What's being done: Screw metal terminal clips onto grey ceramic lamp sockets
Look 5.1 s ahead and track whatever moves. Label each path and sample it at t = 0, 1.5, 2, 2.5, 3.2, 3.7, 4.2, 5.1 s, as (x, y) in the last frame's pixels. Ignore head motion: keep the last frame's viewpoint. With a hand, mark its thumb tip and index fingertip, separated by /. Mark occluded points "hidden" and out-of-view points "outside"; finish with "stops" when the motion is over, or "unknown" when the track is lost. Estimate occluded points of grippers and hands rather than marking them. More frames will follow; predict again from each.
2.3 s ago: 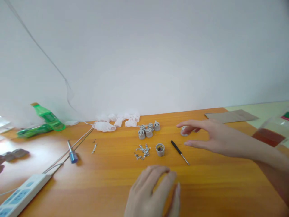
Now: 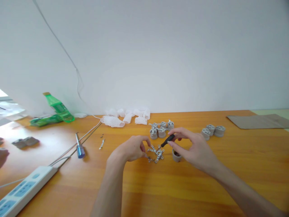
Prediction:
grey ceramic lamp socket: (176, 156) (177, 152) (176, 153) (174, 154) (172, 153) (177, 155) (177, 151) (176, 144)
black-handled screwdriver: (165, 143) (180, 140) (193, 133) (193, 134) (193, 135) (194, 135) (195, 134) (196, 134)
left hand: (145, 156)/(150, 149) (181, 162)/(178, 152) (185, 167)/(170, 152) (175, 165)/(178, 146) (172, 166)/(178, 147) (174, 158)/(181, 152) unknown
right hand: (171, 143)/(168, 138) (184, 143)/(178, 141) (199, 133)/(191, 127) (197, 133)/(190, 128) (197, 133)/(190, 128) (198, 133)/(190, 128) (198, 132)/(192, 127) (200, 132)/(193, 126)

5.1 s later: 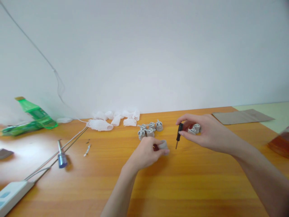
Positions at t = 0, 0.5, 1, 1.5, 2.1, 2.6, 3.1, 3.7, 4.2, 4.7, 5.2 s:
grey ceramic lamp socket: (163, 146) (153, 132) (139, 139) (139, 139) (138, 139) (149, 137) (154, 136) stops
black-handled screwdriver: (179, 136) (175, 138) (169, 155) stops
metal terminal clip strip: hidden hidden hidden hidden (152, 156) (160, 137) (161, 136) (156, 139) stops
left hand: (168, 151)/(162, 156) (149, 126)/(155, 129) (139, 134)/(140, 140) (137, 135)/(138, 140) (139, 135)/(140, 139) (148, 132)/(151, 136) (152, 130)/(155, 133) (153, 132)/(154, 134) (153, 133)/(156, 134) (152, 133)/(154, 134) (151, 133)/(153, 134)
right hand: (183, 133)/(177, 127) (179, 136)/(173, 130) (168, 146)/(162, 142) (154, 161)/(151, 162) (160, 157)/(156, 159) (166, 138)/(166, 136) (164, 138)/(163, 135) (162, 137)/(163, 135) stops

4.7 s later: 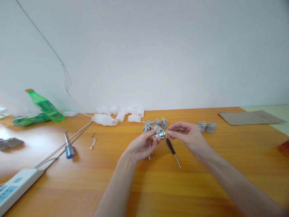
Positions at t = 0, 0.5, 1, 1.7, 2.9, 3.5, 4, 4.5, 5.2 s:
grey ceramic lamp socket: (160, 133) (159, 133) (155, 131) (149, 132) (160, 138) (156, 134) (154, 133) (155, 133) (153, 129)
black-handled screwdriver: (173, 152) (173, 152) (173, 152) (173, 152) (173, 152) (173, 152) (175, 123) (171, 124) (170, 131)
metal terminal clip strip: (160, 134) (161, 133) (157, 130) (150, 131) (161, 137) (159, 135) (156, 133) (157, 133) (156, 129)
left hand: (157, 129)/(159, 130) (156, 129)/(158, 130) (150, 127)/(154, 128) (146, 127)/(149, 129) (157, 133)/(158, 134) (153, 130)/(155, 132) (150, 129)/(153, 130) (151, 129)/(156, 130) (150, 125)/(154, 126)
right hand: (167, 133)/(169, 130) (167, 134)/(169, 131) (167, 133)/(168, 129) (159, 150)/(159, 151) (168, 137)/(167, 140) (170, 143)/(169, 135) (180, 120)/(181, 111) (177, 125)/(177, 117) (170, 131)/(163, 127)

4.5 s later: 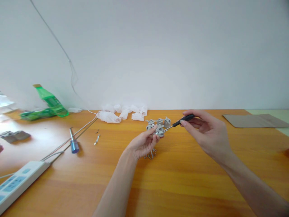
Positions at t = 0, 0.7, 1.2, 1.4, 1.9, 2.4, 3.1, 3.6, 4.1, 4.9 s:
grey ceramic lamp socket: (159, 131) (157, 127) (157, 127) (159, 127) (158, 128) (158, 127) (160, 124) (161, 121) (163, 122) (159, 120)
black-handled screwdriver: (178, 123) (176, 129) (176, 128) (176, 129) (176, 129) (178, 127) (185, 125) (189, 121) (191, 122) (187, 122)
metal terminal clip strip: (161, 131) (160, 127) (161, 127) (162, 127) (161, 128) (163, 127) (165, 125) (167, 122) (170, 124) (166, 120)
left hand: (155, 128)/(160, 129) (154, 124)/(158, 125) (155, 123)/(159, 125) (156, 123)/(160, 125) (158, 124)/(160, 126) (159, 124)/(161, 125) (161, 121)/(164, 123) (164, 121)/(164, 121) (166, 123)/(166, 122) (160, 120)/(161, 120)
right hand: (183, 124)/(184, 116) (175, 130)/(169, 125) (176, 130)/(171, 123) (177, 127)/(174, 125) (177, 130)/(173, 127) (180, 129)/(175, 124) (184, 125)/(181, 119) (187, 122)/(187, 114) (191, 116)/(189, 114) (185, 118)/(180, 122)

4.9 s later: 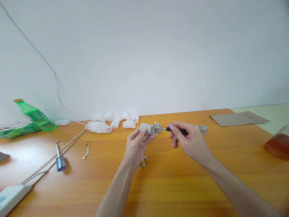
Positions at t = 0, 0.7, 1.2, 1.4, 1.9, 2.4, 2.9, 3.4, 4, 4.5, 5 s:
grey ceramic lamp socket: (147, 129) (150, 132) (150, 131) (150, 131) (151, 131) (151, 132) (151, 132) (150, 133) (162, 143) (139, 137) (134, 142)
black-handled screwdriver: (172, 130) (169, 132) (169, 134) (170, 136) (168, 136) (168, 136) (171, 139) (171, 140) (188, 129) (167, 149) (155, 154)
metal terminal clip strip: (154, 128) (153, 131) (155, 131) (155, 131) (155, 131) (155, 132) (157, 134) (155, 136) hidden hidden hidden
left hand: (148, 129)/(149, 128) (147, 129)/(149, 129) (151, 130)/(154, 129) (151, 130)/(153, 130) (152, 130)/(154, 129) (152, 130)/(154, 129) (153, 131)/(156, 132) (152, 132)/(153, 132) (160, 148)/(169, 142) (148, 138)/(143, 138) (143, 145)/(144, 143)
right hand: (170, 125)/(168, 129) (169, 135)/(161, 133) (167, 132)/(165, 141) (168, 135)/(162, 137) (169, 136)/(164, 136) (168, 136)/(164, 138) (167, 134)/(164, 141) (166, 136)/(164, 142) (183, 131)/(183, 132) (169, 151)/(162, 145) (157, 155)/(151, 155)

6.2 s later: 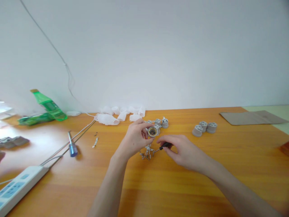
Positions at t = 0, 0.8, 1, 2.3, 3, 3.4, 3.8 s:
grey ceramic lamp socket: (153, 131) (156, 137) (156, 137) (167, 143) (147, 124) (141, 128) (146, 128)
black-handled screwdriver: (163, 146) (168, 134) (169, 134) (186, 127) (175, 136) (162, 147) (166, 142)
metal terminal clip strip: hidden hidden hidden hidden (148, 123) (143, 128) (146, 129)
left hand: (151, 138)/(156, 128) (153, 142)/(161, 135) (153, 143)/(160, 135) (172, 149)/(166, 152) (145, 119)/(148, 121) (138, 122)/(141, 123) (143, 124)/(146, 125)
right hand: (166, 148)/(156, 147) (173, 136)/(164, 132) (174, 136)/(165, 131) (188, 126)/(181, 118) (178, 135)/(171, 129) (166, 147)/(159, 145) (170, 142)/(163, 138)

